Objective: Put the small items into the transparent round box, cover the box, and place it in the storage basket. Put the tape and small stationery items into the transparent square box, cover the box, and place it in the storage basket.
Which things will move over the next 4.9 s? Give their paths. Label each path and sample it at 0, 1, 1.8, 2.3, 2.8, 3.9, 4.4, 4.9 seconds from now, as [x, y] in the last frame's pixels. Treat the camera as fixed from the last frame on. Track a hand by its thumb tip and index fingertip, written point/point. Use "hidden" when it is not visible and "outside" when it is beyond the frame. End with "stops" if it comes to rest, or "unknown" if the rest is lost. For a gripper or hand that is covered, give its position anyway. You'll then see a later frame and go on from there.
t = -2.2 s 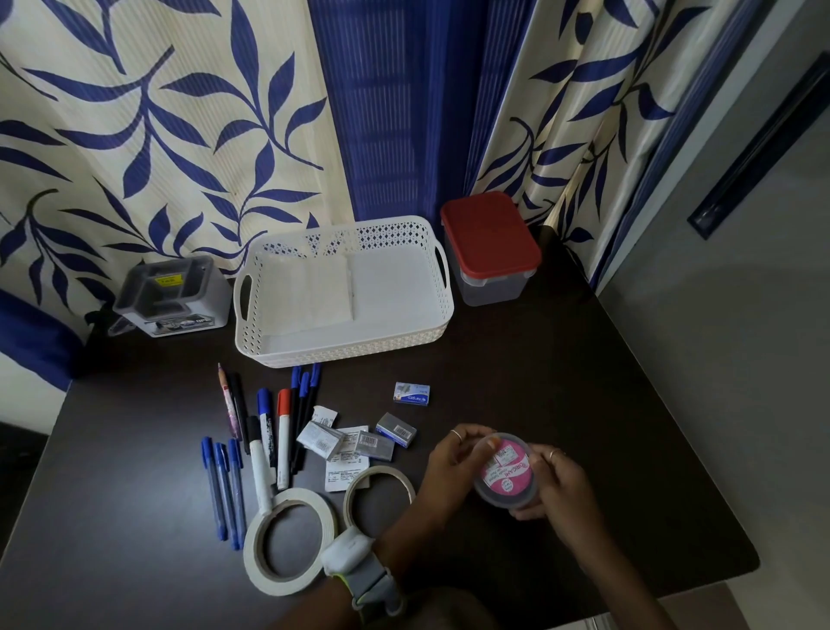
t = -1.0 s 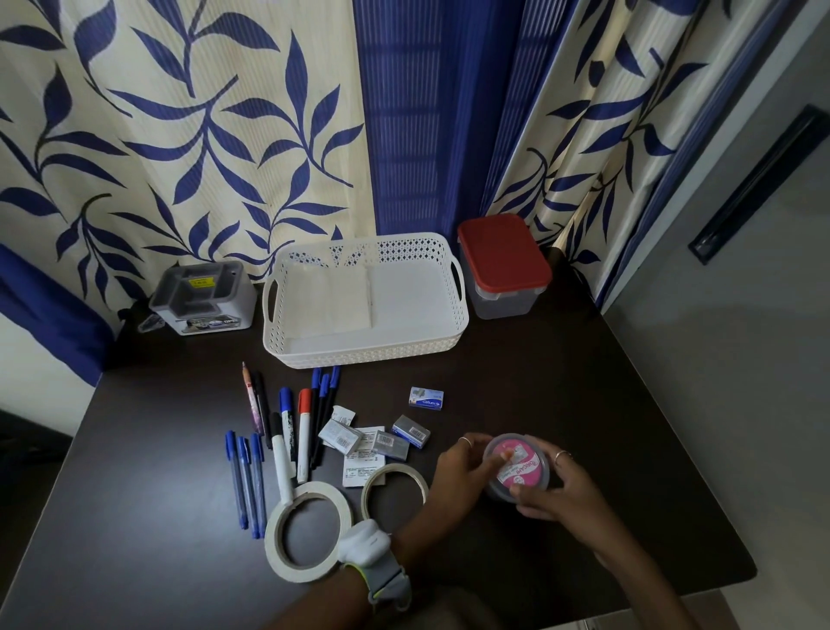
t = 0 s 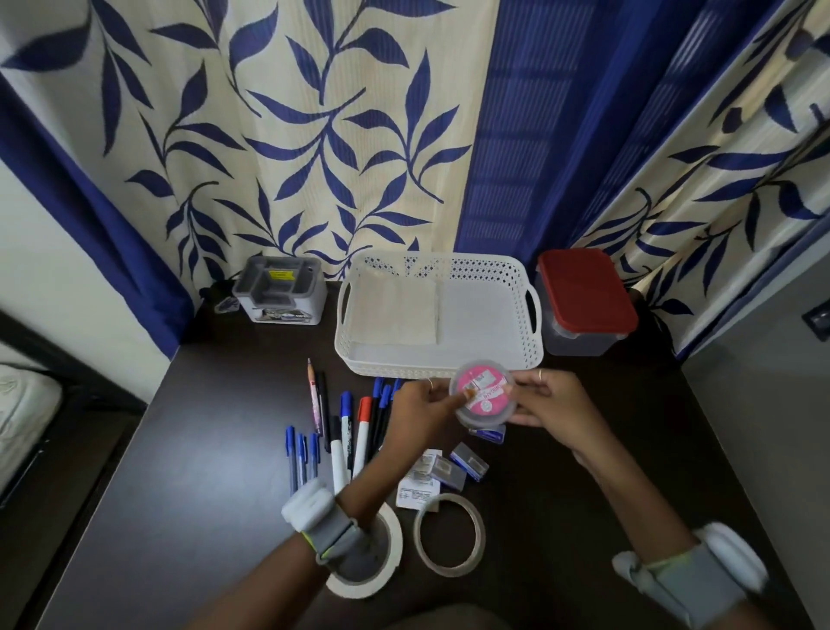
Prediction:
small round clear box with pink label: [484, 394] [368, 336] stops
transparent square box: [578, 336] [578, 336] [578, 336] [569, 331] [565, 342] [627, 356] [615, 489] [601, 522]
red plastic lid: [586, 291] [586, 291] [586, 291] [591, 291] [588, 302] [659, 319] [622, 453] [604, 506]
left hand: [468, 395]/[462, 388] [360, 332]/[349, 329] [446, 285]/[443, 285] [563, 270]/[557, 273] [561, 255]/[553, 255] [593, 273]/[585, 273] [574, 435]/[553, 401] [551, 507]/[533, 443]
right hand: [508, 389]/[502, 381] [386, 333]/[390, 333] [459, 299]/[460, 297] [583, 315]/[613, 321] [588, 321]/[609, 329] [731, 349]/[732, 333] [711, 447]/[706, 421] [679, 494]/[682, 469]

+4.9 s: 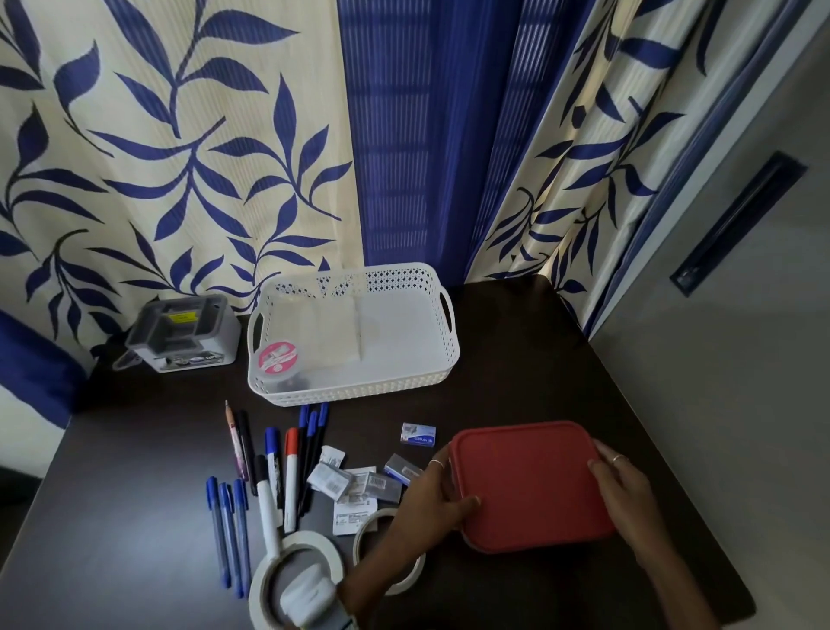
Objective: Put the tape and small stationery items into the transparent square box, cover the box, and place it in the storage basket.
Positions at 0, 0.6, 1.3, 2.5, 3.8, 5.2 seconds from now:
red plastic lid: [532, 485] [536, 484] [537, 484] [611, 361] [520, 398] [515, 402]
left hand: [478, 499]/[457, 440] [472, 495]/[460, 440] [474, 505]/[456, 442] [449, 430]/[445, 421] [471, 403]/[479, 406] [344, 512]/[343, 529]
right hand: [589, 458]/[591, 434] [464, 538]/[493, 488] [490, 517]/[487, 486] [668, 364]/[653, 349] [580, 412]/[578, 397] [381, 512]/[368, 500]

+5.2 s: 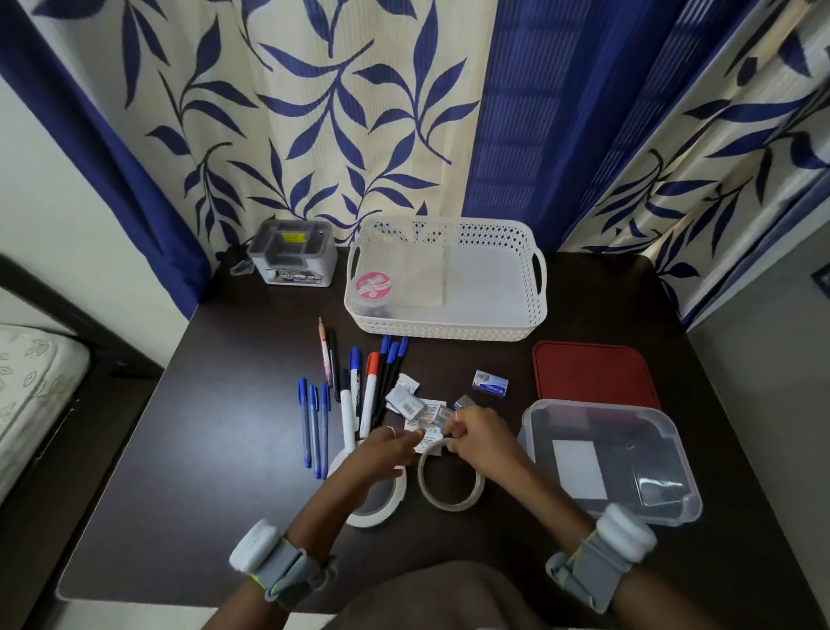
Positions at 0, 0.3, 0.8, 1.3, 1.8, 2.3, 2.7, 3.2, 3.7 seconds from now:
wide white tape roll: [368, 487] [366, 482] [366, 481] [393, 479] [470, 444] [586, 446] [582, 465] [573, 470] [570, 476]
left hand: [420, 428]/[417, 442] [368, 442]/[366, 448] [343, 460]/[331, 472] [370, 456]/[361, 471] [449, 411]/[446, 426] [572, 411]/[564, 420] [597, 443]/[575, 429] [612, 440]/[582, 430] [522, 405]/[511, 398]
right hand: [451, 439]/[439, 427] [401, 445]/[394, 432] [392, 449]/[387, 439] [406, 443]/[407, 424] [490, 413]/[481, 400] [596, 427]/[600, 412] [592, 450]/[595, 438] [596, 455]/[596, 450] [530, 402]/[530, 386]

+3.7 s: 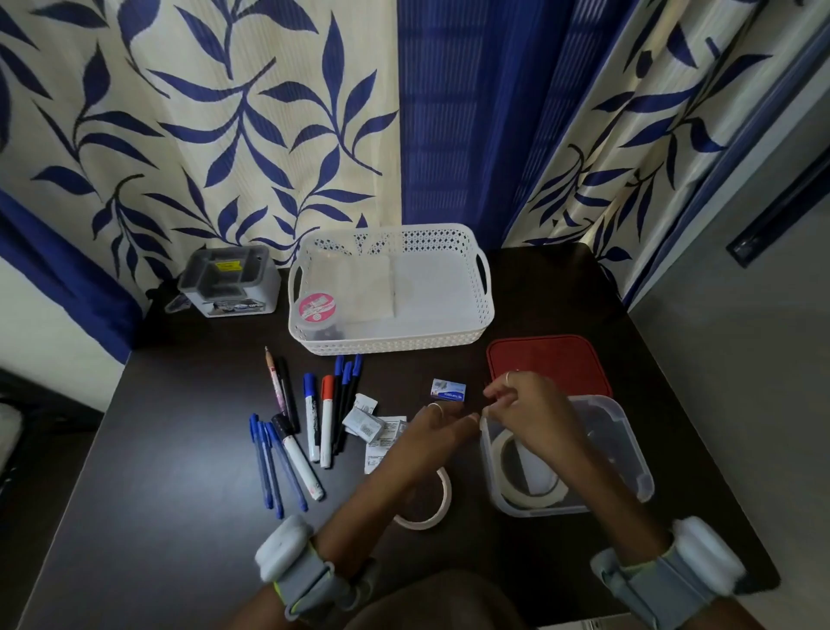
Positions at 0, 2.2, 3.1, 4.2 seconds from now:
thin clear tape roll: [419, 495] [551, 461] [533, 467] [533, 467]
left hand: [474, 414]/[465, 406] [537, 448]/[540, 430] [545, 413]/[531, 413] [378, 449]/[383, 454]
right hand: [483, 408]/[482, 392] [570, 447]/[571, 455] [539, 408]/[537, 408] [399, 462]/[394, 449]

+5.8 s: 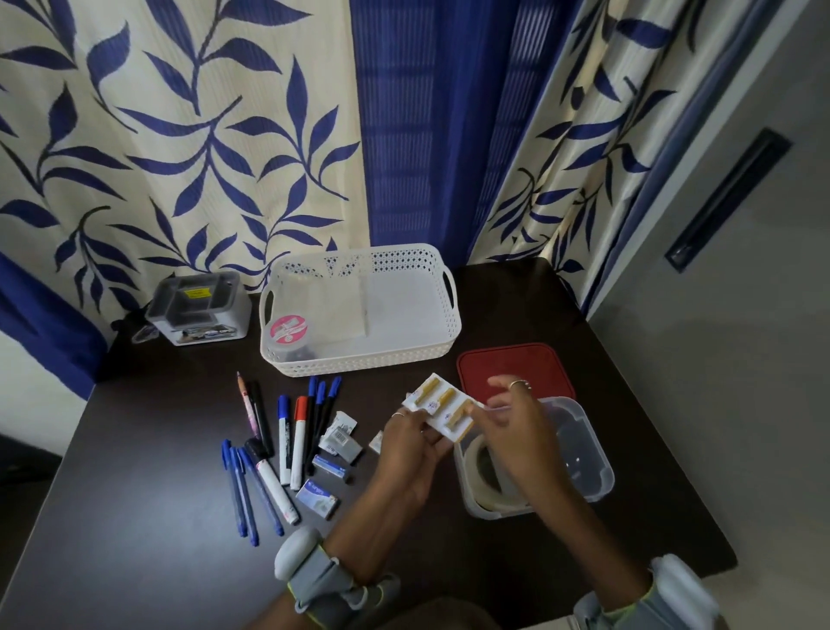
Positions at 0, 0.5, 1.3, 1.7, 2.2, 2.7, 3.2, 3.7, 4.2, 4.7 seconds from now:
large white blister pack: [445, 407] [512, 439] [511, 457] [513, 454] [504, 457] stops
small white blister pack: [344, 423] [344, 423] [344, 423] [344, 423] [344, 423] [339, 420] [341, 407] [413, 395] [516, 425] [511, 442]
left hand: [430, 411]/[442, 392] [509, 446]/[519, 447] [509, 451]/[528, 453] [512, 438]/[526, 452] [400, 401]/[409, 401] [329, 428]/[330, 428] [322, 409]/[335, 414] [399, 392]/[405, 385] [505, 427]/[514, 425] [529, 449]/[521, 436]
right hand: [468, 405]/[482, 384] [536, 431]/[524, 421] [527, 435]/[510, 434] [526, 428]/[515, 424] [416, 389]/[407, 388] [344, 418]/[343, 411] [355, 400]/[353, 396] [431, 396]/[417, 381] [514, 428]/[509, 412] [517, 445]/[511, 434]

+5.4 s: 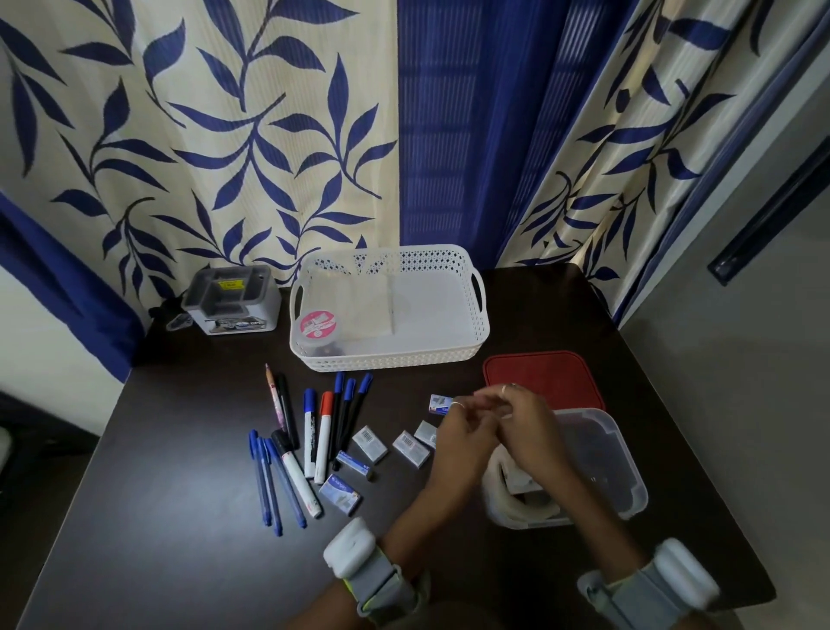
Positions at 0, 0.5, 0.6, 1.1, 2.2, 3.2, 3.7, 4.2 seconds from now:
eraser in blue and white sleeve: [411, 448] hidden hidden hidden [543, 411] [564, 435] [569, 457] [569, 457]
left hand: [486, 416]/[492, 404] [395, 432]/[398, 438] [391, 439]/[393, 443] [383, 429]/[389, 437] [524, 391]/[542, 406] [546, 420]/[561, 426] [488, 383]/[505, 383] [435, 393]/[439, 395]
right hand: [492, 420]/[472, 398] [399, 453]/[394, 432] [398, 455]/[393, 436] [393, 439]/[394, 420] [525, 418]/[530, 394] [565, 440]/[570, 444] [526, 385]/[533, 398] [444, 390]/[437, 382]

